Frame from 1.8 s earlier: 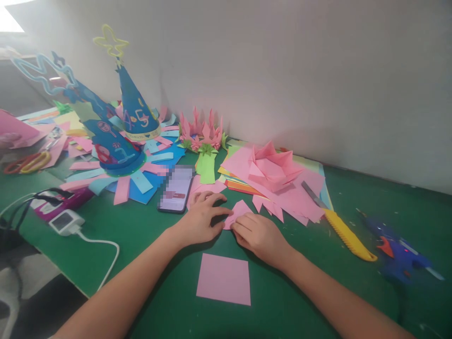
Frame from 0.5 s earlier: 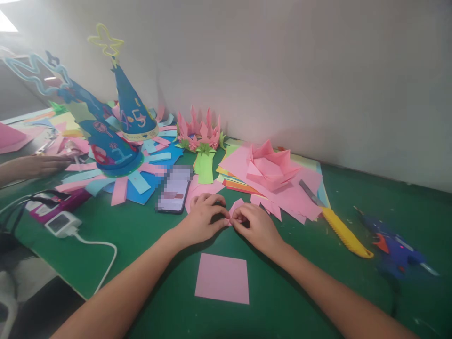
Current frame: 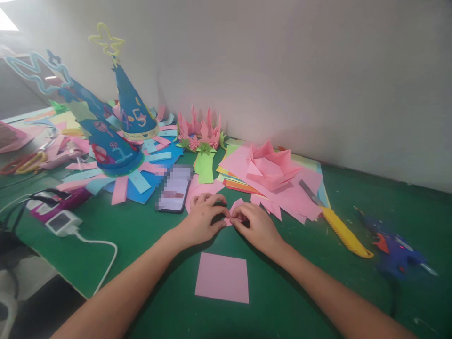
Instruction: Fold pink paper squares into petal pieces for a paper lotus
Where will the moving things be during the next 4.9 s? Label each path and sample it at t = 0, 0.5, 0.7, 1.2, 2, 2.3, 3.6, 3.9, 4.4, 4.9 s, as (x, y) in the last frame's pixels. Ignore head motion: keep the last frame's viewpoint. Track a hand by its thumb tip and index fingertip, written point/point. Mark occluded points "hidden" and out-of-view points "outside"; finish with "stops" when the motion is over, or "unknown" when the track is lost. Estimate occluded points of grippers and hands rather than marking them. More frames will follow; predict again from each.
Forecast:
left hand: (226, 221)/(229, 220) (221, 222)/(229, 219) (221, 222)/(228, 219) (221, 221)/(230, 226) (229, 231)/(237, 229) (233, 241)/(243, 234) stops
right hand: (233, 219)/(235, 222) (235, 218)/(234, 221) (235, 217)/(235, 221) (251, 216)/(244, 223) (246, 219)/(234, 223) (248, 209)/(239, 204) (240, 205)/(234, 199) (239, 207)/(236, 211) (237, 210)/(232, 213) (239, 211)/(233, 216)

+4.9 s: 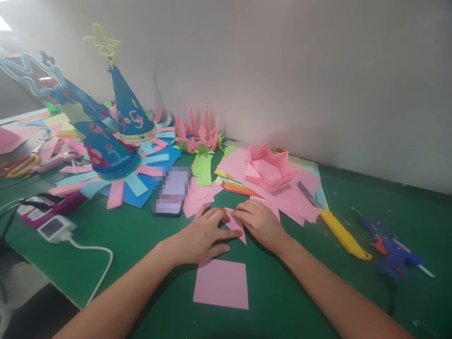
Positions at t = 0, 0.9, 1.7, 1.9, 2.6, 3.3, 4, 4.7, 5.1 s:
left hand: (230, 246)/(242, 236) (230, 246)/(242, 236) (225, 221)/(229, 220) (226, 220)/(228, 222) (228, 218)/(232, 216) (230, 218)/(231, 218) (229, 218)/(235, 214) (229, 219)/(232, 214) (227, 220)/(224, 217)
right hand: (237, 213)/(232, 219) (237, 215)/(232, 220) (237, 215)/(232, 219) (237, 215)/(232, 219) (238, 215)/(234, 217) (240, 211)/(243, 220) (243, 215)/(237, 214) (252, 218)/(239, 216) (236, 226)/(233, 215)

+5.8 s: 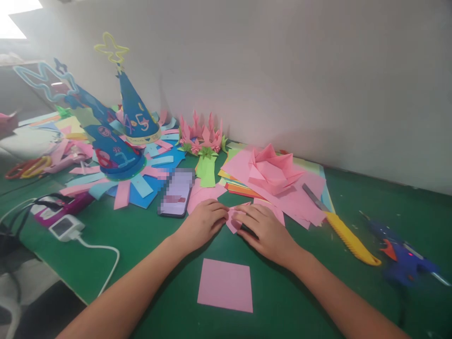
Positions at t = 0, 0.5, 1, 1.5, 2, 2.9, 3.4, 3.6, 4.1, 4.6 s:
partly folded pink paper petal: (233, 221) (236, 215) (235, 214) stops
right hand: (241, 227)/(231, 218) (237, 233)/(240, 232) (238, 222)/(239, 227) (237, 215)/(240, 223) (241, 219)/(241, 224) (241, 218)/(242, 223) (240, 219)/(241, 224) (239, 220)/(237, 224) (241, 227)/(234, 226) (241, 227)/(234, 225)

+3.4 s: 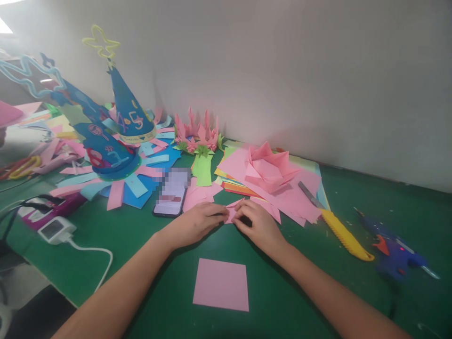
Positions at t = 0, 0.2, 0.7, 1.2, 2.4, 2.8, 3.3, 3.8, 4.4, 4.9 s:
left hand: (221, 223)/(231, 224) (219, 224)/(230, 225) (222, 226)/(231, 226) (221, 226)/(230, 226) (220, 226)/(230, 227) (220, 227)/(228, 230) (219, 227)/(230, 230) (217, 226)/(229, 229) (223, 226)/(230, 226) (235, 223)/(230, 224)

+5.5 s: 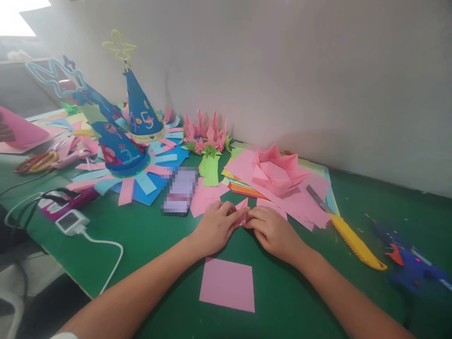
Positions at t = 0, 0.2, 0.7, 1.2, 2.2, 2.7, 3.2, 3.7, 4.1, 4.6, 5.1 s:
partly folded pink paper petal: (242, 213) (242, 213) (243, 213) (242, 214) (234, 216) stops
left hand: (239, 223)/(248, 210) (239, 223)/(249, 214) (239, 222)/(248, 215) (235, 221)/(247, 215) (230, 221)/(230, 226) (229, 220)/(228, 221) (225, 219)/(228, 219) (227, 220)/(230, 222) (222, 218)/(232, 224) (228, 219)/(233, 224) (228, 219)/(234, 227)
right hand: (255, 224)/(244, 230) (255, 223)/(246, 230) (254, 222)/(246, 231) (250, 225)/(242, 226) (238, 222)/(236, 226) (237, 217)/(238, 223) (235, 219)/(236, 222) (235, 218)/(237, 222) (235, 218)/(237, 222) (236, 218)/(237, 221) (239, 219)/(236, 225)

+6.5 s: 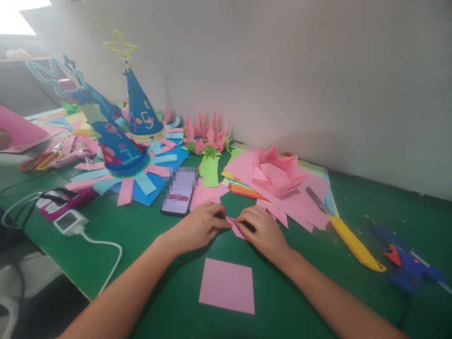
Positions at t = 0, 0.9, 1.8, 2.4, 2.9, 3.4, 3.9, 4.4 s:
left hand: (219, 224)/(234, 229) (220, 227)/(233, 231) (224, 227)/(234, 232) (227, 227)/(234, 233) (237, 227)/(235, 230) (236, 220)/(228, 220) (238, 221)/(232, 210) (240, 215)/(233, 209)
right hand: (237, 221)/(236, 227) (238, 225)/(235, 228) (239, 225)/(235, 230) (248, 225)/(246, 233) (247, 226)/(244, 232) (239, 224)/(237, 225) (241, 217)/(241, 222) (238, 220)/(241, 229)

